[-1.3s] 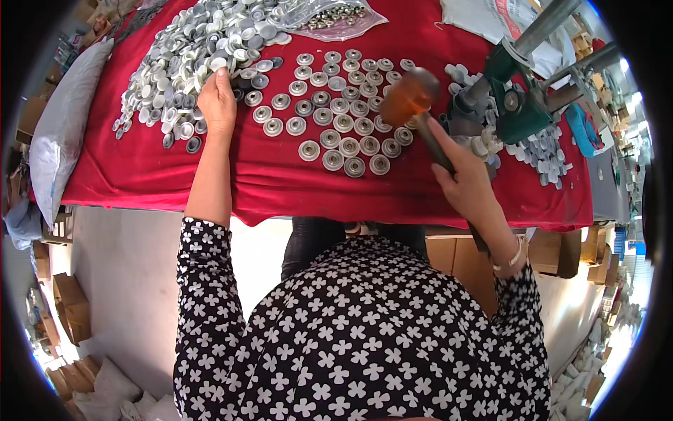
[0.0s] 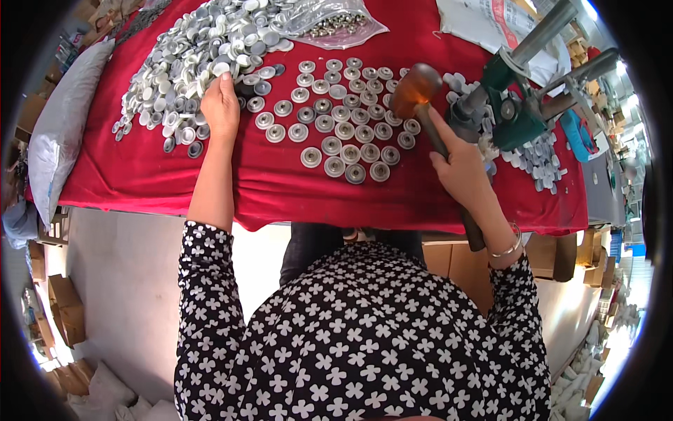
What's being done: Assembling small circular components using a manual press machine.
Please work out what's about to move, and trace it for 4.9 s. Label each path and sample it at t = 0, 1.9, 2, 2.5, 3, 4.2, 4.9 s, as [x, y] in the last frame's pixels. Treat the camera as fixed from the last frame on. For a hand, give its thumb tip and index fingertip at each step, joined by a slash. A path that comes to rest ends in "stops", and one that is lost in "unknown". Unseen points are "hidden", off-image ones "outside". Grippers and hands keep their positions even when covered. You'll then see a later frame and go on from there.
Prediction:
amber-headed mallet: [431, 128] [435, 92] [437, 91] [458, 113] [445, 102] [400, 82] [385, 82]
right hand: [433, 155]/[433, 106] [435, 101]/[434, 64] [440, 101]/[435, 64] [454, 126]/[460, 84] [441, 115]/[445, 72] [398, 93]/[391, 52] [382, 96]/[373, 53]

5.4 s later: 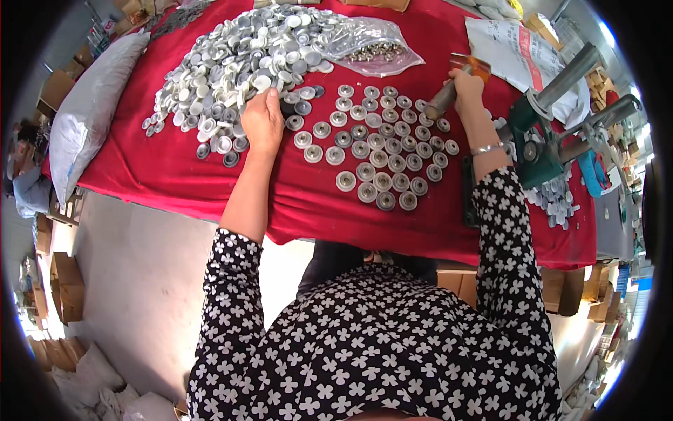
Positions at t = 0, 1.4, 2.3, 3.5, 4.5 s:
amber-headed mallet: [452, 91] [449, 74] stops
press lever with red grip: hidden [607, 111] [607, 111] hidden [594, 134]
round metal button disc: [303, 139] [303, 139] [303, 139] [308, 133] [494, 188]
left hand: [276, 88]/[277, 91] [369, 118]/[372, 111] [303, 162]/[303, 149] [310, 135]/[307, 123] [490, 198]/[494, 151]
right hand: [450, 68]/[453, 71] [501, 239]/[507, 218] [539, 224]/[545, 208] [539, 223]/[545, 208] [619, 109]/[608, 100]

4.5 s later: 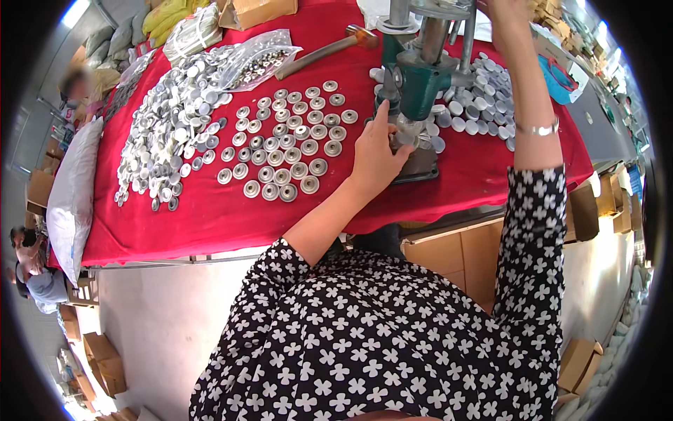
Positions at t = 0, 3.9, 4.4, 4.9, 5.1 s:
round metal button disc: [224, 176] [224, 176] [225, 176] [224, 174] [278, 151]
left hand: [408, 147]/[385, 99] [230, 176]/[226, 165] [233, 177]/[230, 164] [235, 177]/[231, 163] [290, 165]/[281, 137]

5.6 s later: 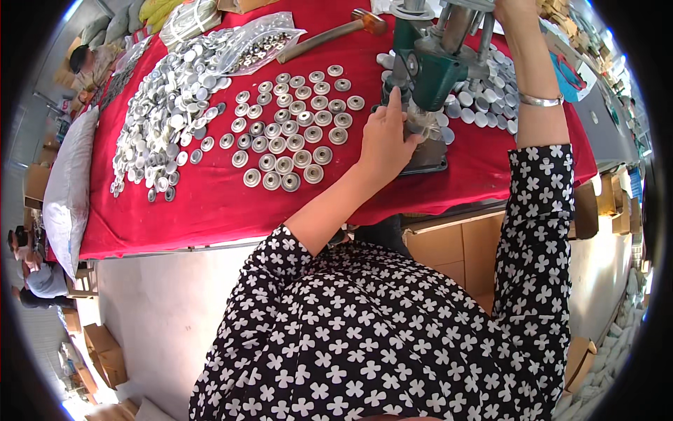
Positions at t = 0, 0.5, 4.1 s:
press lever with red grip: [522, 42] [533, 89] outside
left hand: [415, 138]/[393, 89] [421, 138]/[397, 87] [234, 141]/[228, 129]
right hand: outside [618, 129]/[600, 108] outside

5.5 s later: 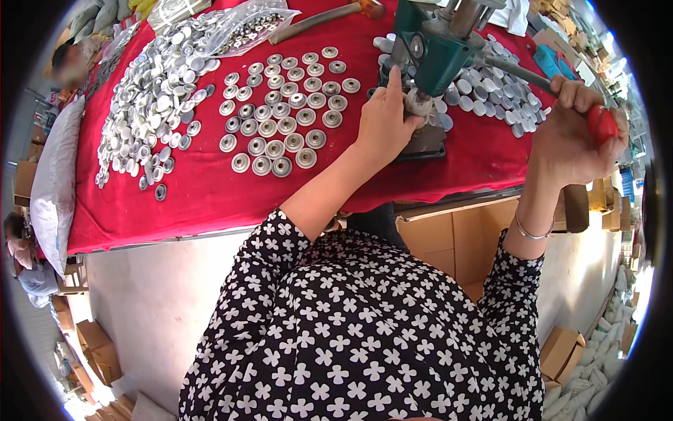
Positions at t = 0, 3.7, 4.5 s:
press lever with red grip: [534, 80] hidden [525, 98]
white round button cap: hidden [400, 116] [411, 107]
left hand: [418, 121]/[394, 67] [401, 129]/[394, 82] [411, 121]/[387, 70]

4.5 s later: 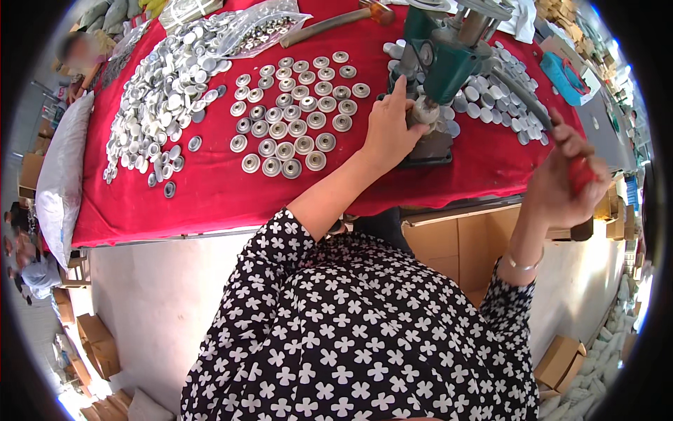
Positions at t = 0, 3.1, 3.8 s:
press lever with red grip: [534, 108] outside hidden
round metal button disc: [239, 143] [239, 143] [422, 118]
left hand: [422, 128]/[400, 77] [246, 143]/[242, 128] [422, 129]/[411, 82]

